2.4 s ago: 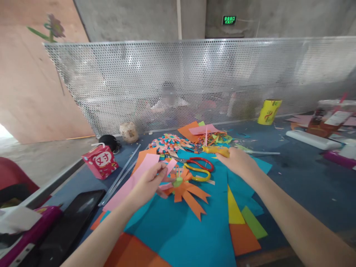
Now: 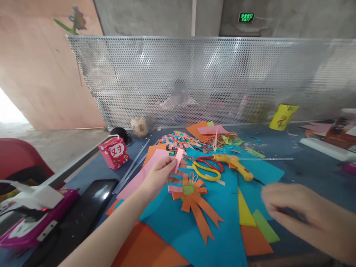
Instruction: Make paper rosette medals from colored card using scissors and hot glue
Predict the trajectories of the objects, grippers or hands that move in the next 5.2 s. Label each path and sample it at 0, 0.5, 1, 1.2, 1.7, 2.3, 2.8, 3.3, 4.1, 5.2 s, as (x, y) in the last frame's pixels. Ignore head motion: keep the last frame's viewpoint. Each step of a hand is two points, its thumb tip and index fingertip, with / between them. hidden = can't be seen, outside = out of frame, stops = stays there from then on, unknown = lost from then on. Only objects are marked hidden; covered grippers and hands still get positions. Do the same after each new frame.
yellow hot glue gun: (233, 162) (233, 162) (236, 156) (238, 153) (211, 141) (212, 144) (213, 145) (214, 146) (214, 147) (239, 153)

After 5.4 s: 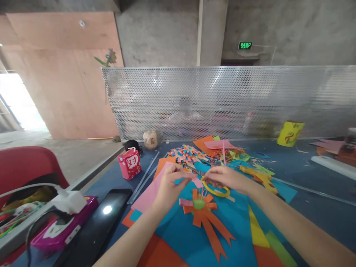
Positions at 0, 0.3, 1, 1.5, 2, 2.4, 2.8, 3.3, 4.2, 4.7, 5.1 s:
orange paper rosette medal: (199, 205) (199, 205) (198, 202) (202, 176) (200, 180) (206, 199) (207, 201) (209, 201) (206, 186) stops
small pink paper strip: (195, 179) (194, 177) (183, 167) (173, 165) (170, 163) (186, 169) (195, 178) (196, 180) (199, 173) (199, 213) (196, 216)
left hand: (190, 177)/(196, 177) (192, 177)/(195, 176) (181, 169)/(184, 167) (170, 167)/(176, 161) (172, 163)/(172, 160) (190, 170)/(189, 173) (198, 179)/(197, 181) (201, 182)/(201, 184) (193, 169)/(195, 173) unknown
right hand: (208, 175)/(205, 179) (205, 182)/(202, 181) (205, 206)/(203, 210) (217, 170)/(215, 170) (212, 184)/(207, 176) (211, 191)/(207, 188) (212, 193)/(212, 190) (212, 191)/(212, 190) (216, 187)/(214, 185) (220, 206)/(218, 208) (217, 215)/(211, 214)

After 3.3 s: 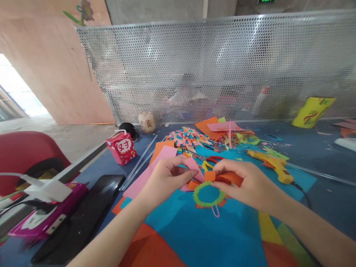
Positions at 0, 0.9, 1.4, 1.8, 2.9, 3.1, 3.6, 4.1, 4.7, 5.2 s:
orange paper rosette medal: (209, 193) (207, 175) (208, 174) (208, 176) (208, 171) (204, 182) (202, 189) (201, 189) (202, 190) (205, 178)
small pink paper strip: (194, 168) (197, 161) (196, 211) (193, 212) (191, 165) (195, 156) (192, 161) (192, 159) (192, 160) (197, 152)
left hand: (200, 172)/(200, 174) (190, 156)/(193, 160) unknown
right hand: (214, 182)/(214, 180) (220, 178)/(217, 176) (224, 203)/(221, 205) (218, 213)/(211, 211) (220, 178)/(212, 167) (214, 175)/(211, 159) (208, 179)/(206, 165) (209, 179)/(206, 165) (209, 179)/(206, 166) (213, 169)/(211, 161)

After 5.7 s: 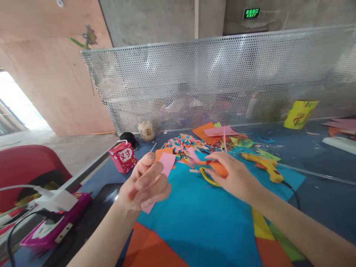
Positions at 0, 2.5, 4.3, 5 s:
orange paper rosette medal: (207, 165) (197, 183) stops
small pink paper strip: (192, 155) (181, 190) stops
right hand: (210, 171)/(207, 162) (212, 171)/(211, 170) (225, 219)/(218, 217) (227, 218)/(216, 220)

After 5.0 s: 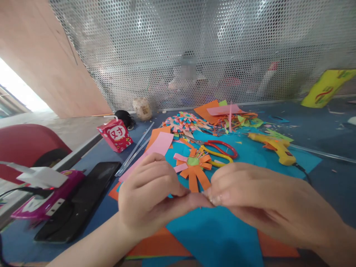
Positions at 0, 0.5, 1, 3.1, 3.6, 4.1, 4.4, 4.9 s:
orange paper rosette medal: (194, 163) (194, 163) (194, 163) (198, 153) (199, 166) (200, 162) stops
small pink paper strip: (180, 168) hidden hidden (180, 149) (175, 152) (177, 146) (180, 141) (178, 142)
left hand: (211, 204)/(184, 202) (187, 184)/(202, 169) (189, 174)/(197, 164) unknown
right hand: (227, 207)/(213, 211) (221, 192)/(213, 181) (213, 172)/(204, 161) (208, 153)/(204, 158) (209, 148)/(211, 157) (211, 144)/(214, 147) stops

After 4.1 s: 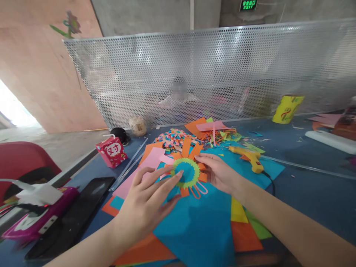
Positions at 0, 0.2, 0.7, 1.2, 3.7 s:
orange paper rosette medal: (185, 173) (185, 170) (185, 171) (183, 168) (185, 162)
small pink paper strip: (167, 160) (169, 156) (167, 157) (166, 148) (171, 143)
left hand: (174, 193)/(181, 177) (170, 201)/(179, 195) (167, 189)/(176, 176) (170, 189)/(148, 154) unknown
right hand: (194, 158)/(196, 160) (195, 157)/(197, 159) (194, 157)/(195, 159) (195, 156)/(197, 157) (196, 153)/(194, 153)

